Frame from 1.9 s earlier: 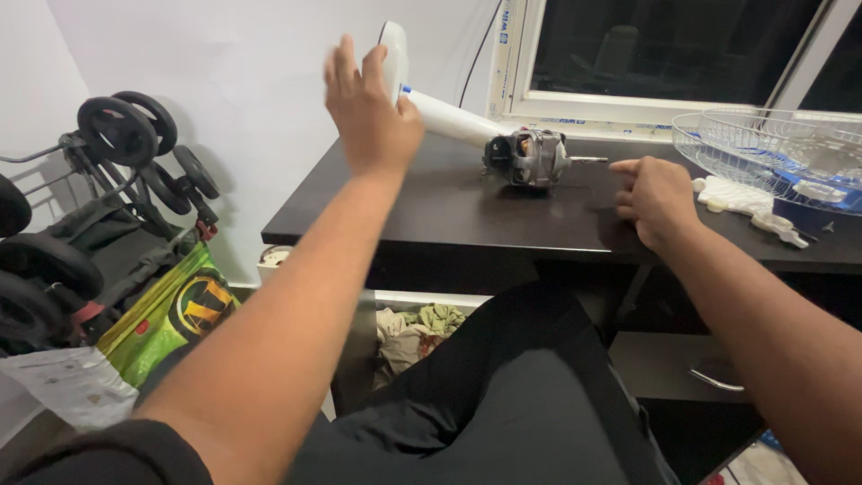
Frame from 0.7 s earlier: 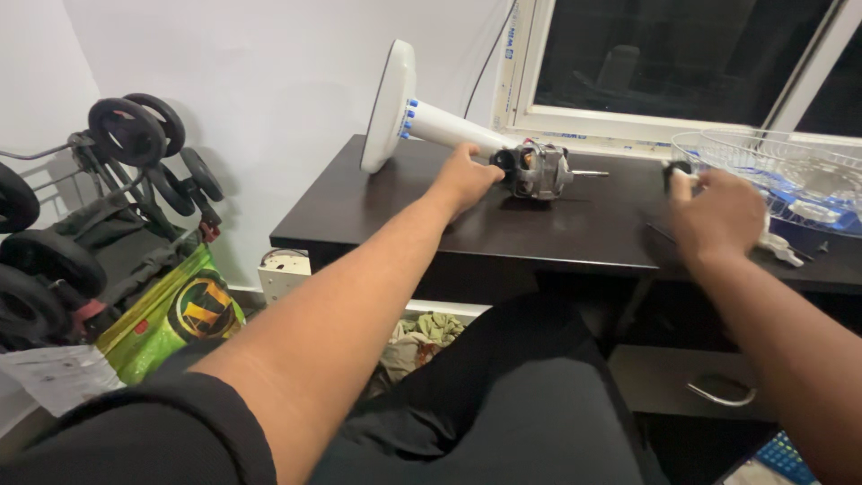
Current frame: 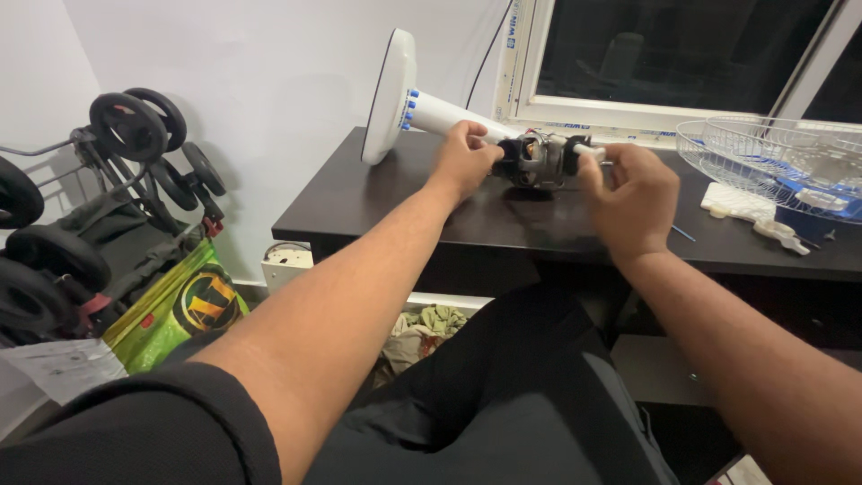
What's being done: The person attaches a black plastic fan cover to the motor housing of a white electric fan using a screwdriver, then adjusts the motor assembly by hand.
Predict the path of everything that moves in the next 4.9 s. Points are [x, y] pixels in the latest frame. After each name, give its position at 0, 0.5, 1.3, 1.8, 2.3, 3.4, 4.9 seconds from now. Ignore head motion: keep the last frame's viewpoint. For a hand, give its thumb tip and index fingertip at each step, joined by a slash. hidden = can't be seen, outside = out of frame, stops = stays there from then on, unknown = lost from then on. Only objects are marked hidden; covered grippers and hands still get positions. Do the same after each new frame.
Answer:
black plastic cover with white knob: [576, 155] [521, 151] [514, 153] stops
left hand: [500, 153]/[485, 132] [515, 161]/[516, 162] [507, 158]/[505, 146] [497, 161]/[508, 143] [498, 165]/[501, 152] [497, 160]/[499, 151] [496, 156]/[503, 141]
right hand: [584, 159]/[598, 161] [529, 154]/[545, 152] [511, 175]/[532, 186] [506, 187]/[521, 187] [504, 191]/[517, 192] [503, 184]/[518, 191] [508, 180]/[529, 175]

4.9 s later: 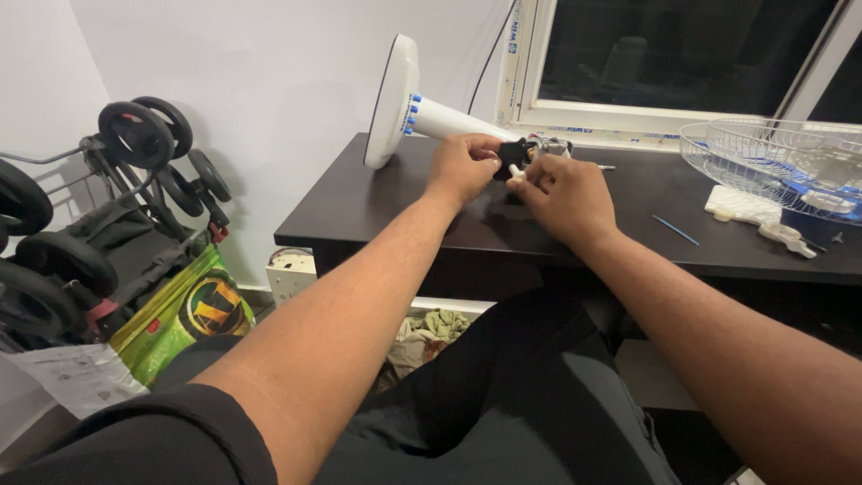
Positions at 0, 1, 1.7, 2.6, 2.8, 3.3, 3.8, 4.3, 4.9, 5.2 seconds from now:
left hand: [497, 161]/[504, 146] [495, 156]/[497, 149] [506, 158]/[513, 135] [499, 176]/[493, 168] [509, 173]/[490, 136] [510, 174]/[506, 144] [513, 165]/[516, 142] stops
right hand: [510, 185]/[531, 180] [524, 165]/[535, 158] [516, 170]/[527, 162] [518, 172]/[528, 165] [519, 172]/[531, 166] [518, 172]/[532, 173] [596, 152]/[585, 141] [572, 146]/[584, 146] [533, 162]/[536, 154] [530, 166]/[536, 158]

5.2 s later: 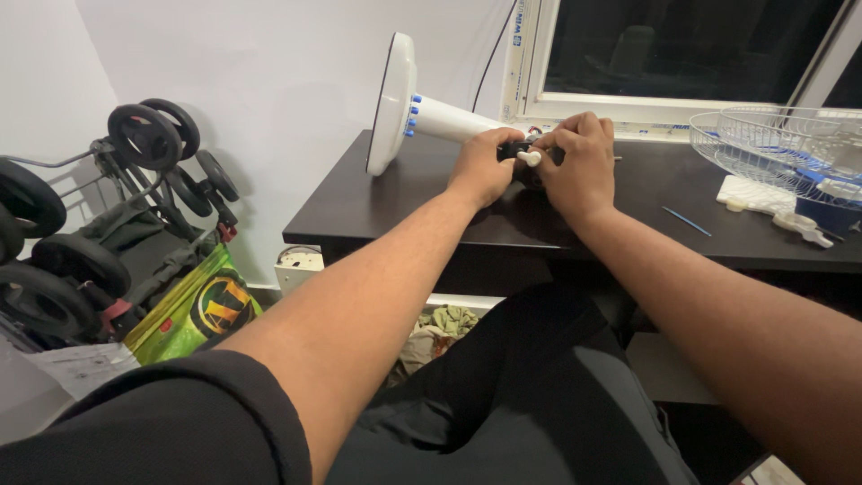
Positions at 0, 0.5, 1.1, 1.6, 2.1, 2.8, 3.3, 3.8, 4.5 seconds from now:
left hand: [520, 161]/[520, 136] [520, 163]/[522, 135] [514, 162]/[521, 131] [515, 161]/[522, 133] [525, 178]/[525, 132] [523, 174]/[527, 134] [518, 170]/[525, 133] stops
right hand: [534, 155]/[540, 148] [537, 154]/[539, 145] [531, 150]/[540, 143] [537, 146]/[543, 142] [533, 148]/[541, 141] [533, 150]/[536, 138] [534, 153]/[531, 145] [533, 154]/[539, 146] [566, 151]/[565, 155]

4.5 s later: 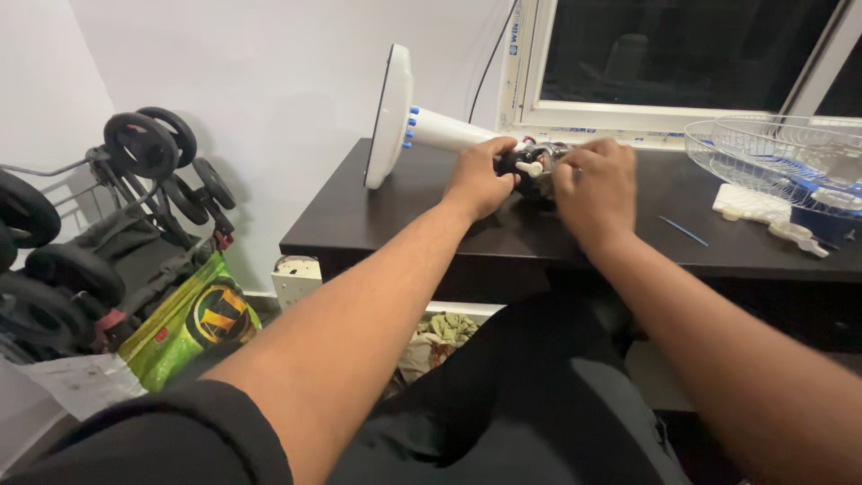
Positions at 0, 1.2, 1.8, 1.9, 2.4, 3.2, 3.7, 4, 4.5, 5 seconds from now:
thin blue screwdriver: [684, 230] [607, 192] [543, 149] stops
right hand: [563, 165]/[561, 169] [638, 207]/[631, 193] [559, 152]/[560, 146] [555, 153]/[557, 148] [552, 154]/[554, 149] [553, 158]/[556, 154] [552, 156]/[555, 153] [552, 156]/[555, 153] [548, 157]/[553, 158] [553, 156]/[552, 151]

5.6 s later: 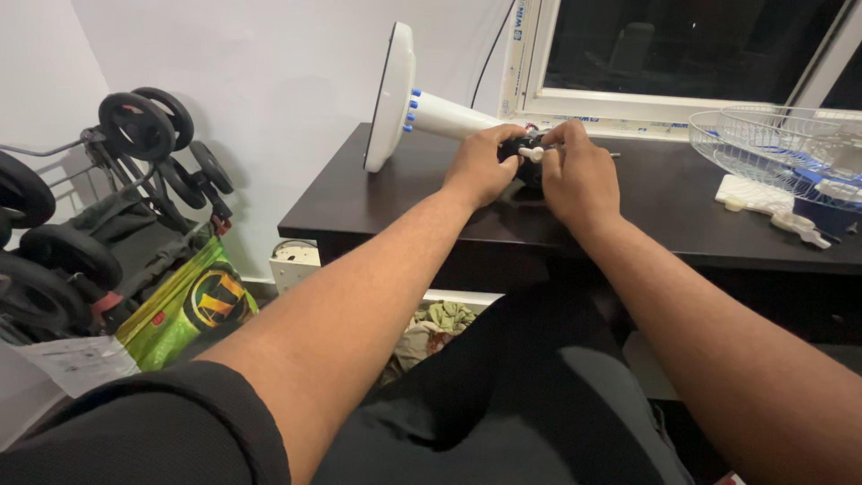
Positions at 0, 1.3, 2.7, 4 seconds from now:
right hand: [552, 152]/[554, 144] [546, 147]/[550, 140] [551, 144]/[559, 141] [559, 136]/[566, 131]

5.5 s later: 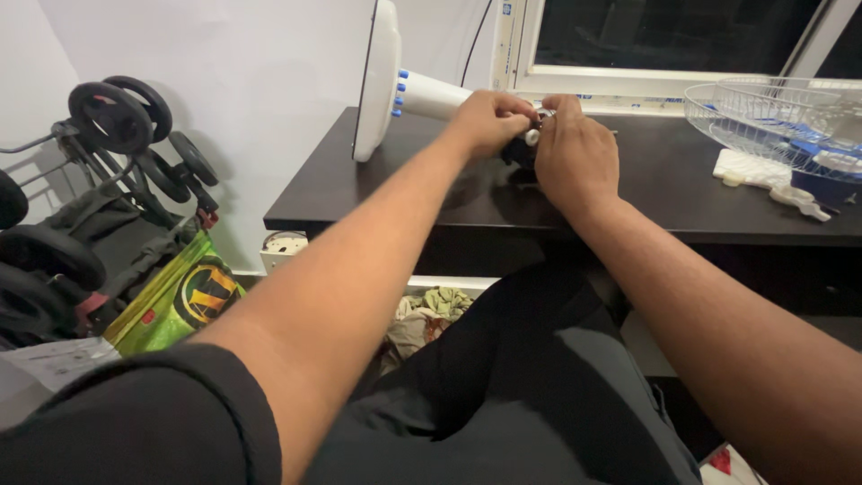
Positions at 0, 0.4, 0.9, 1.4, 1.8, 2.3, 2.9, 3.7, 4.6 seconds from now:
left hand: [526, 124]/[535, 119] [528, 125]/[533, 121] [526, 123]/[531, 123] [525, 123]/[528, 123] [513, 129]/[518, 96] [513, 153]/[516, 113] [509, 139]/[514, 105] [520, 142]/[511, 105] [514, 142]/[521, 108]
right hand: [550, 117]/[551, 108] [546, 120]/[557, 108] [553, 118]/[562, 97] [548, 119]/[554, 115] [543, 123]/[547, 126] [545, 127]/[540, 131] [529, 130]/[529, 125] [561, 120]/[566, 127] [554, 124]/[560, 129]

